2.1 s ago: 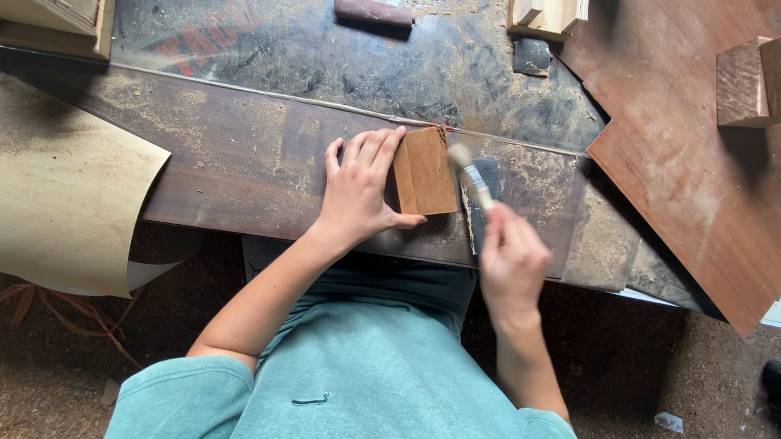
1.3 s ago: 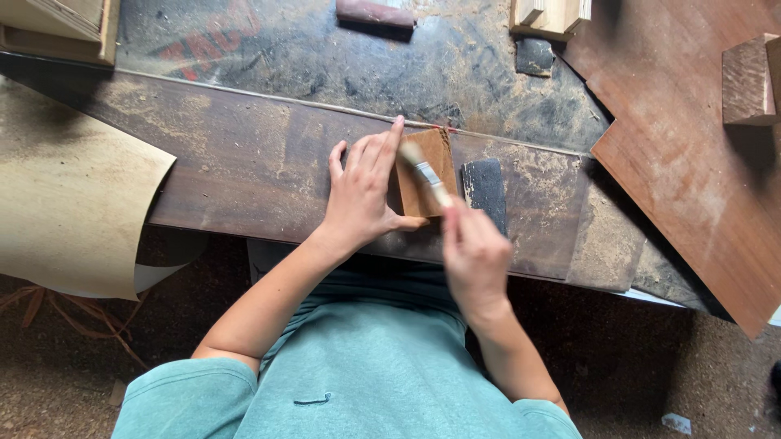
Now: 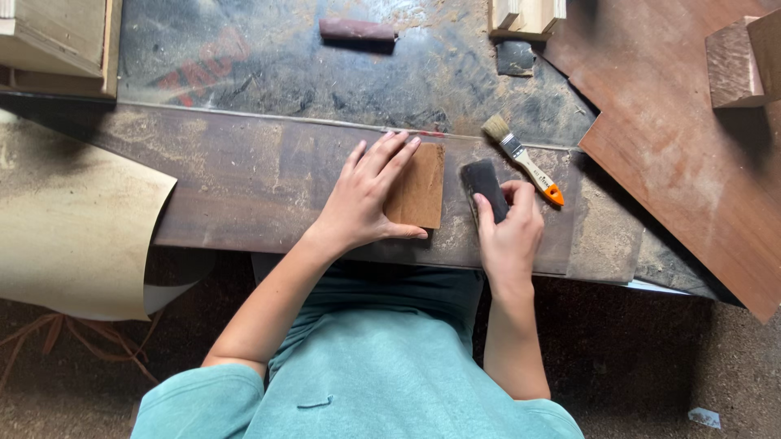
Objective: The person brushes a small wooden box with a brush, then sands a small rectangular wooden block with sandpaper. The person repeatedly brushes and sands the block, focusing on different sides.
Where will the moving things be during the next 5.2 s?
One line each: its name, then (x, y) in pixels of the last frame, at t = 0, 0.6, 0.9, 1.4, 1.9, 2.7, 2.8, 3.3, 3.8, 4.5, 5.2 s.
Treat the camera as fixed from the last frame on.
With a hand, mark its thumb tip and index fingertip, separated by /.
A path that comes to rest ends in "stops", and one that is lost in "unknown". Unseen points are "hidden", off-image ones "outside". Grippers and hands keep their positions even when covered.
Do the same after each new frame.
dark sandpaper pad: (483, 193) (450, 207) (453, 178) (436, 172) (437, 189) (440, 184) (440, 180) (435, 183) (443, 150) (447, 147) (444, 177)
left hand: (427, 239)/(414, 138) (421, 238)/(410, 136) (423, 239)/(408, 133) (428, 244)/(406, 135) (430, 241)/(408, 138) (430, 242)/(407, 138) (430, 241)/(407, 137) (428, 242)/(407, 137) (430, 241)/(408, 138) (428, 243)/(408, 140) (431, 224)/(403, 124)
right hand: (472, 197)/(502, 186) (453, 205)/(461, 188) (471, 170)/(474, 162) (438, 166)/(459, 178) (431, 187)/(460, 194) (435, 175)/(458, 189) (436, 172)/(456, 187) (432, 170)/(451, 180) (434, 134)/(457, 150) (436, 130)/(460, 146) (430, 162)/(457, 173)

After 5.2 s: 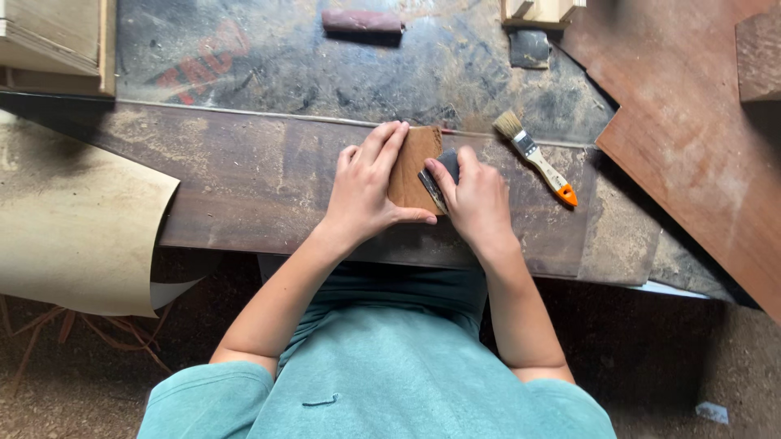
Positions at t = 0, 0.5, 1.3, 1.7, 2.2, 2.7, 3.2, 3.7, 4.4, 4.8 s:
small rectangular wooden block: (414, 171) (420, 185) (419, 189) (418, 187) (419, 187) (418, 184) (416, 187) (416, 172) stops
dark sandpaper pad: (439, 179) (449, 195) (447, 149) (441, 195) (443, 197) (437, 199) (439, 166) (438, 183) (440, 169) (439, 129)
left hand: (433, 225)/(401, 124) (434, 244)/(413, 136) (433, 244)/(413, 138) (432, 243)/(411, 139) (434, 241)/(412, 139) (431, 236)/(409, 138) (431, 240)/(409, 139) (432, 228)/(405, 126) (432, 236)/(406, 128) (431, 237)/(407, 130)
right hand: (430, 162)/(459, 171) (442, 176)/(464, 186) (440, 132)/(466, 147) (436, 177)/(462, 189) (435, 178)/(462, 190) (428, 189)/(455, 197) (433, 141)/(457, 153) (428, 170)/(458, 177) (433, 149)/(459, 158) (431, 112)/(460, 126)

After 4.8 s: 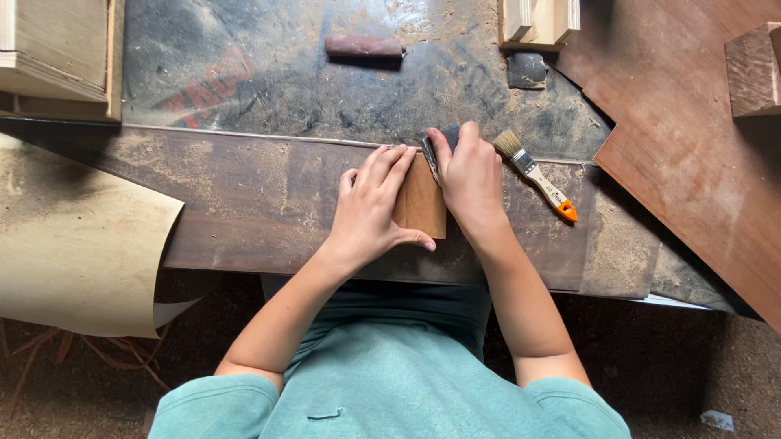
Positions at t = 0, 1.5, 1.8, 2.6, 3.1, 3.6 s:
dark sandpaper pad: (441, 148) (442, 203) (441, 200) (446, 149) (445, 155) (442, 210)
right hand: (432, 132)/(461, 144) (436, 184)/(454, 196) (432, 184)/(458, 193) (439, 132)/(463, 149) (439, 137)/(465, 153) (437, 190)/(463, 201)

